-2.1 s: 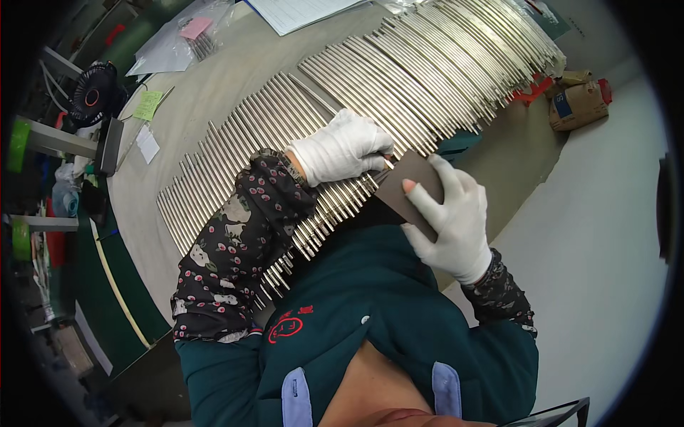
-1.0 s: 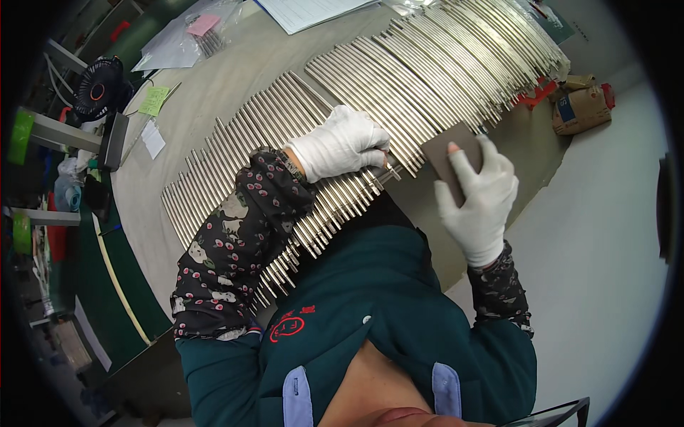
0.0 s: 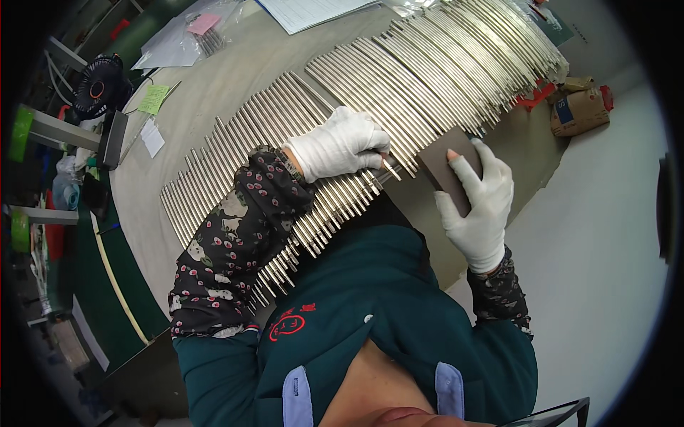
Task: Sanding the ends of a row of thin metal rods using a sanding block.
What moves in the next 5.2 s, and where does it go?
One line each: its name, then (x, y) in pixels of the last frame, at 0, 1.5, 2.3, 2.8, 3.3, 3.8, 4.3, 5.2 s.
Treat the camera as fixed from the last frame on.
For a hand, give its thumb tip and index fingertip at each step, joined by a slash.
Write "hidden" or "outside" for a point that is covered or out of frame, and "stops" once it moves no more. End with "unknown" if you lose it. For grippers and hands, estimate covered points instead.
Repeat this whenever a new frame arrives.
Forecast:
dark brown sanding block: (452, 168) (462, 162) (455, 172) (409, 188) (399, 201) (452, 174) (431, 185) (424, 188)
thin metal rod: hidden hidden hidden hidden hidden (327, 137) (339, 138) (341, 135)
left hand: (384, 168)/(379, 157) (386, 171)/(374, 162) (354, 179)/(361, 160) (371, 180)/(371, 167) (377, 177)/(372, 166) (351, 175)/(360, 157) (368, 189)/(368, 173) (379, 180)/(369, 173)
right hand: (442, 193)/(453, 155) (450, 186)/(464, 147) (443, 198)/(459, 160) (404, 219)/(407, 179) (395, 234)/(393, 195) (441, 200)/(455, 162) (424, 215)/(436, 174) (418, 215)/(430, 176)

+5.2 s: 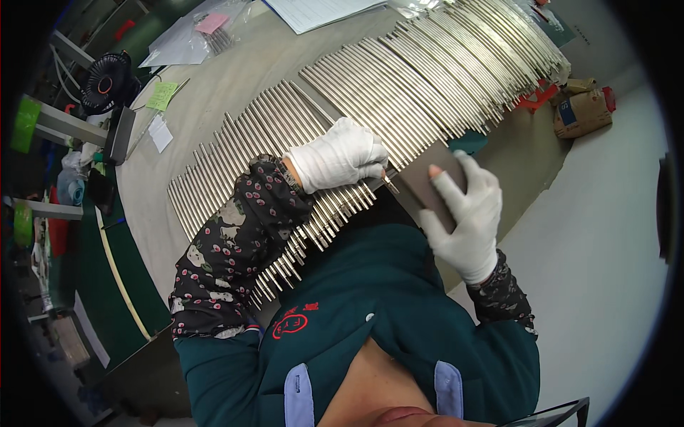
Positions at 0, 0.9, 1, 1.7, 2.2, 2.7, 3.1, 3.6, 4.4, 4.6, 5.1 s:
dark brown sanding block: (430, 184) hidden hidden (402, 195) (445, 167) (445, 178) (379, 218) (404, 190) (426, 177) (405, 195) (457, 160)
left hand: (384, 178)/(374, 170) (356, 180)/(357, 163) (358, 186)/(361, 165) (374, 179)/(368, 167) (375, 176)/(368, 166) (352, 194)/(353, 170) (362, 186)/(359, 170) (361, 183)/(360, 168) (365, 184)/(361, 168) (368, 183)/(363, 168) (371, 181)/(364, 168)

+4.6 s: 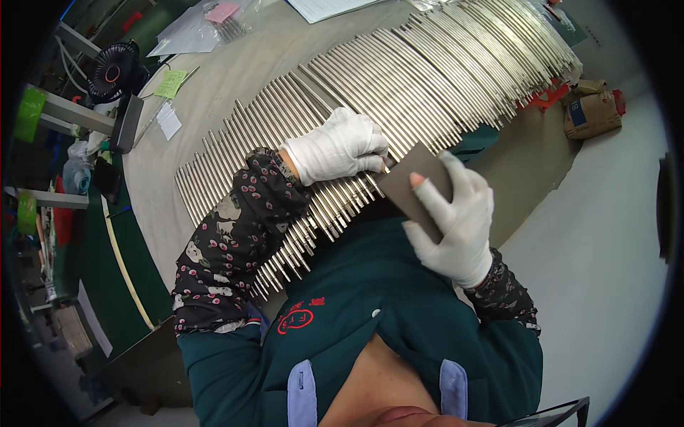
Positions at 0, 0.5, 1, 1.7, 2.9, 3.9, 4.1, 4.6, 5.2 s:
dark brown sanding block: (417, 188) (470, 153) (463, 168) (408, 189) (458, 167) (416, 181) (396, 197) (457, 165) (448, 163)
left hand: (379, 175)/(374, 160) (382, 173)/(376, 160) (355, 185)/(359, 163) (381, 170)/(366, 162) (351, 190)/(354, 167) (378, 175)/(368, 165) (378, 174)/(367, 164) (344, 186)/(350, 166) (367, 184)/(367, 169)
right hand: (411, 222)/(414, 180) (457, 178)/(471, 138) (454, 195)/(468, 155) (410, 221)/(407, 181) (453, 191)/(462, 150) (403, 213)/(406, 176) (408, 219)/(407, 181) (447, 192)/(459, 151) (425, 203)/(431, 162)

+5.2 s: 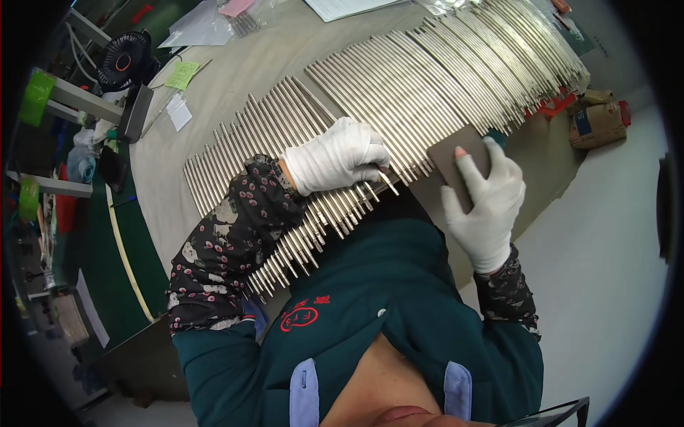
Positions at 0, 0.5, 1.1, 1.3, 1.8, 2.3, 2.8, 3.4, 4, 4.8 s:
dark brown sanding block: (461, 165) (443, 176) (466, 175) (442, 187) (430, 193) (427, 191) (424, 190) (384, 161) (459, 169) (481, 193)
thin metal rod: (348, 131) (348, 132) (348, 138) (353, 136) (351, 139) (356, 135) (361, 132) (362, 134) (364, 136) hidden
thin metal rod: hidden hidden hidden hidden hidden hidden hidden hidden (354, 149) (347, 134)
left hand: (379, 183)/(380, 168) (378, 183)/(380, 166) (346, 126)/(345, 75) (351, 127)/(342, 78) (346, 131)/(336, 82) (359, 124)/(347, 78) (347, 133)/(335, 83) unknown
right hand: (436, 205)/(445, 164) (434, 209)/(441, 168) (457, 199)/(468, 161) (439, 213)/(445, 171) (425, 223)/(430, 180) unknown

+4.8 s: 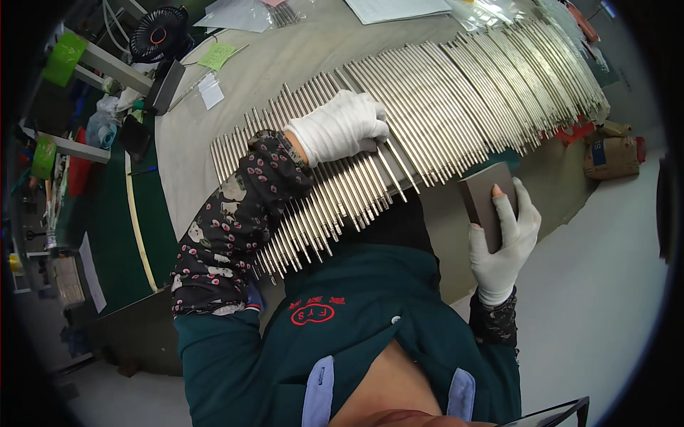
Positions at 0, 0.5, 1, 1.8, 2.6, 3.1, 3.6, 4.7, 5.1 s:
dark brown sanding block: (491, 205) (475, 196) (417, 181) (442, 166) (464, 164) (396, 183) (401, 177) (452, 211) (462, 197)
left hand: (375, 148)/(382, 138) (385, 155)/(387, 144) (393, 162)/(394, 151) (390, 161)/(390, 148) (387, 153)/(399, 136) (383, 151)/(400, 128) (384, 148)/(396, 125) (366, 144)/(373, 95) (389, 137)/(388, 91)
right hand: (474, 227)/(496, 188) (461, 219)/(482, 181) (417, 210)/(419, 171) (423, 192)/(430, 158) (451, 183)/(467, 149) (400, 199)/(412, 162) (401, 196)/(411, 159) (441, 233)/(456, 198) (435, 222)/(450, 188)

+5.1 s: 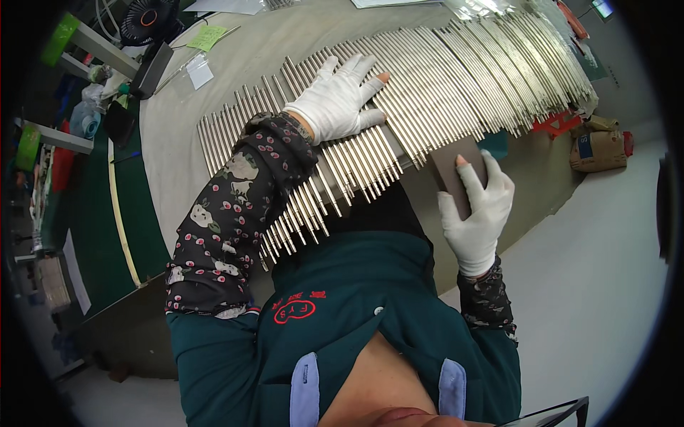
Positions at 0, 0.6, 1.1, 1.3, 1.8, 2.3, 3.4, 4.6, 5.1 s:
dark brown sanding block: (458, 175) (457, 174) (371, 226) (366, 219) (365, 240) (381, 218) (415, 172) (355, 198) (359, 211)
row of thin metal rods: (301, 155) (302, 154) (299, 155) (297, 163) (296, 162) (301, 158) (283, 168) (279, 173) (280, 173)
left hand: (381, 119)/(380, 74) (385, 113)/(382, 70) (305, 68)/(292, 43) (304, 81)/(303, 54) (280, 94)/(274, 66) (299, 111)/(307, 76) (306, 176)/(321, 122) (294, 180)/(303, 129) (296, 179)/(305, 127)
right hand: (432, 202)/(447, 165) (440, 197)/(450, 162) (386, 239)/(361, 244) (385, 224)/(359, 231) (379, 244)/(358, 255) (394, 220)/(379, 217) (409, 199)/(427, 142) (351, 231)/(340, 185) (355, 232)/(345, 189)

